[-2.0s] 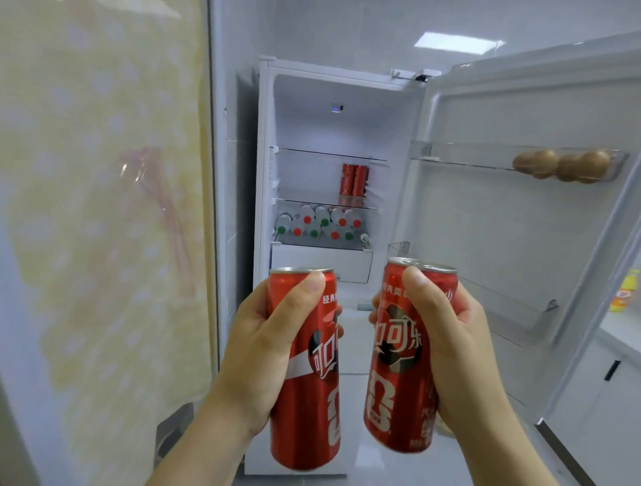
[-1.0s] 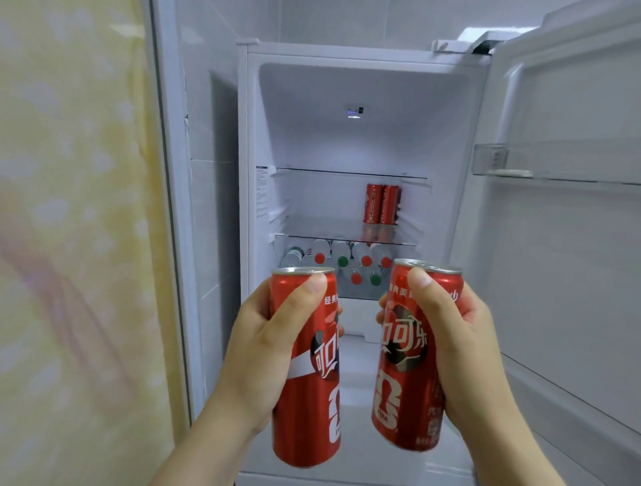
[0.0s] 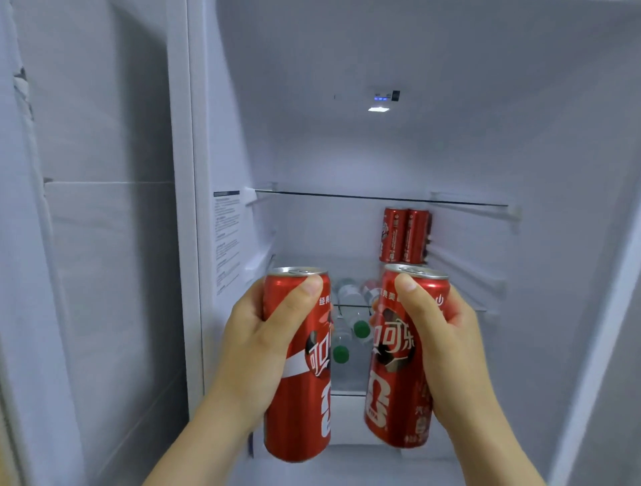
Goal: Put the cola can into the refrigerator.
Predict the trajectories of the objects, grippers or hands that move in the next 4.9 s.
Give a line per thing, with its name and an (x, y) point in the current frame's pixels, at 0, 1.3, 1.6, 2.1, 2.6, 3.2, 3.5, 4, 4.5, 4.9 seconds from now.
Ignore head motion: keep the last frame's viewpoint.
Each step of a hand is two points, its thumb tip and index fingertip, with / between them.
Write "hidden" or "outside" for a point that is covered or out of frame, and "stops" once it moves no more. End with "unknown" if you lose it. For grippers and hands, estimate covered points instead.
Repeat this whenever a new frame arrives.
red cola can: (297, 365) (337, 261) (338, 256) (336, 252) (336, 252) (335, 252) (336, 252) (336, 251) (336, 252) (340, 245)
red cola can: (406, 356) (400, 285) (398, 275) (397, 266) (397, 262) (380, 247) (375, 242) (375, 239) stops
left hand: (312, 290)/(310, 279) (350, 224)/(343, 223) (356, 225)/(344, 223) (350, 222)/(340, 219) (350, 239)/(337, 231) (349, 241)/(334, 232) (349, 241)/(336, 232) (349, 240)/(336, 232) (349, 250)/(335, 236) (353, 241)/(336, 233)
right hand: (401, 290)/(386, 277) (394, 230)/(394, 225) (387, 227)/(392, 221) (382, 228)/(391, 221) (379, 263)/(405, 257) (369, 255)/(376, 262) (358, 263)/(359, 254) (364, 268)/(369, 249) (365, 268)/(370, 245) (372, 262)/(371, 251)

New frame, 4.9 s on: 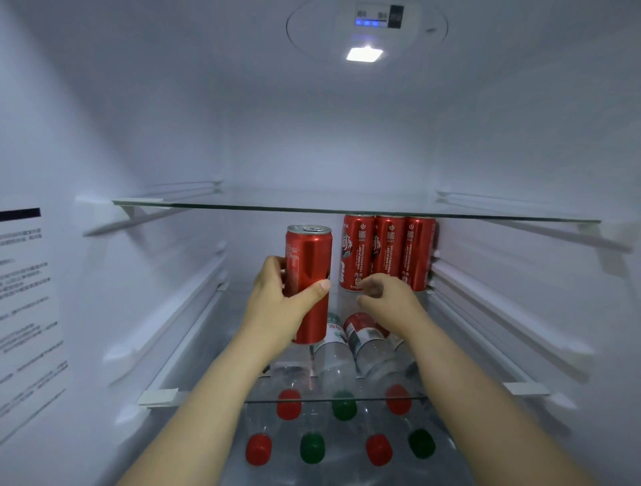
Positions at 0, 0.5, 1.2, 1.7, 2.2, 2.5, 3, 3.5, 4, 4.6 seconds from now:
red cola can: (307, 285) (325, 258) (328, 255) (328, 251) (331, 251) (324, 251) (324, 251) hidden hidden hidden
left hand: (328, 277)/(301, 263) (343, 255)/(319, 242) (336, 260)/(328, 270) (339, 274)/(327, 267) (339, 277)/(330, 271) (345, 295)/(337, 280) (478, 382)/(467, 330) unknown
right hand: (360, 296)/(359, 279) (368, 289)/(365, 282) (370, 292)/(366, 286) (371, 293)/(366, 287) (370, 293)/(366, 286) (388, 279)/(386, 271) (563, 385)/(549, 340) unknown

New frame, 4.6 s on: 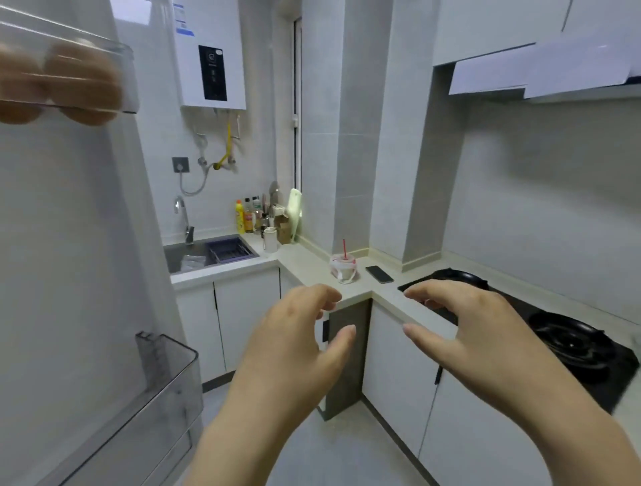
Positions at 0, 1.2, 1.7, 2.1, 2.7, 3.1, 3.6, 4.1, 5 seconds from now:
left hand: (357, 318)/(348, 284) outside outside outside outside outside outside outside outside
right hand: (402, 322)/(396, 287) outside outside outside outside outside outside outside outside

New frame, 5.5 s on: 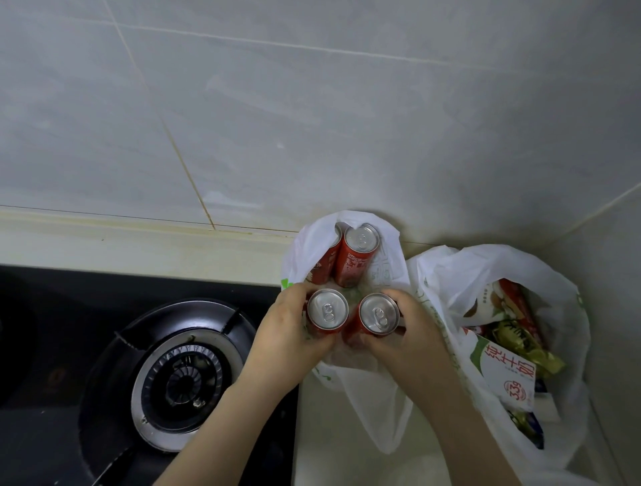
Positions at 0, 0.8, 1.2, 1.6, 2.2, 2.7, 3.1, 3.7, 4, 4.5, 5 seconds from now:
red cola can: (327, 316) (322, 312) (317, 293) (290, 382) hidden hidden hidden hidden hidden hidden hidden
red cola can: (372, 320) (384, 311) (410, 284) (628, 317) hidden hidden hidden hidden hidden hidden hidden
left hand: (338, 335)/(330, 295) (339, 341)/(328, 295) (344, 343)/(318, 262) unknown
right hand: (357, 333)/(367, 310) (365, 337)/(381, 297) (400, 338)/(429, 273) unknown

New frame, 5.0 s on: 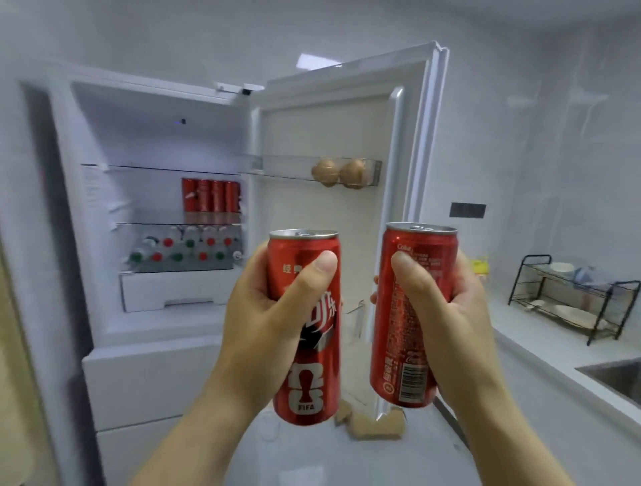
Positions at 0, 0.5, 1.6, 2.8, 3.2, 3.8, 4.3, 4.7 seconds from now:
red cola can: (306, 327) (83, 344) (75, 234) (107, 202) (138, 196) (160, 197) (166, 196) (172, 198)
red cola can: (412, 315) (214, 311) (144, 227) (152, 200) (174, 196) (188, 197) (193, 198) (211, 198)
left hand: (331, 267)/(326, 259) (103, 271)/(124, 254) (82, 202)/(90, 197) (114, 182)/(116, 181) (145, 179)/(146, 178) (167, 183)/(166, 179) (174, 186)/(170, 180) (178, 187)/(172, 180)
right hand: (396, 268)/(395, 251) (191, 265)/(206, 249) (132, 204)/(145, 197) (144, 183)/(154, 182) (168, 180)/(177, 178) (182, 185)/(190, 182) (188, 189)/(197, 183) (203, 188)/(216, 185)

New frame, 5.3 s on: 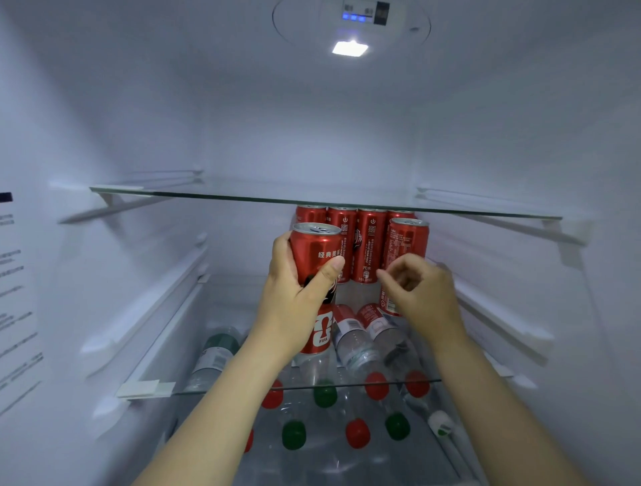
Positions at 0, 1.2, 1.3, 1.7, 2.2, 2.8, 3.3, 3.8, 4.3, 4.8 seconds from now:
red cola can: (314, 289) (331, 275) (338, 269) (369, 257) (377, 254) (380, 254) (380, 253) (375, 254) (375, 254) hidden
red cola can: (403, 267) (410, 253) (410, 254) (410, 254) (410, 254) (410, 254) (410, 254) (410, 254) (410, 254) hidden
left hand: (342, 257)/(314, 228) (350, 281)/(323, 266) (354, 274)/(330, 266) (380, 265)/(354, 258) (371, 272)/(361, 263) (377, 266)/(378, 262) (371, 270)/(371, 262) (405, 326)/(401, 304) outside unknown
right hand: (378, 273)/(385, 278) (402, 281)/(406, 270) (405, 281)/(407, 271) (408, 279)/(411, 269) (407, 281)/(412, 270) (406, 279)/(412, 269) (401, 277)/(403, 265) (469, 334)/(471, 308) unknown

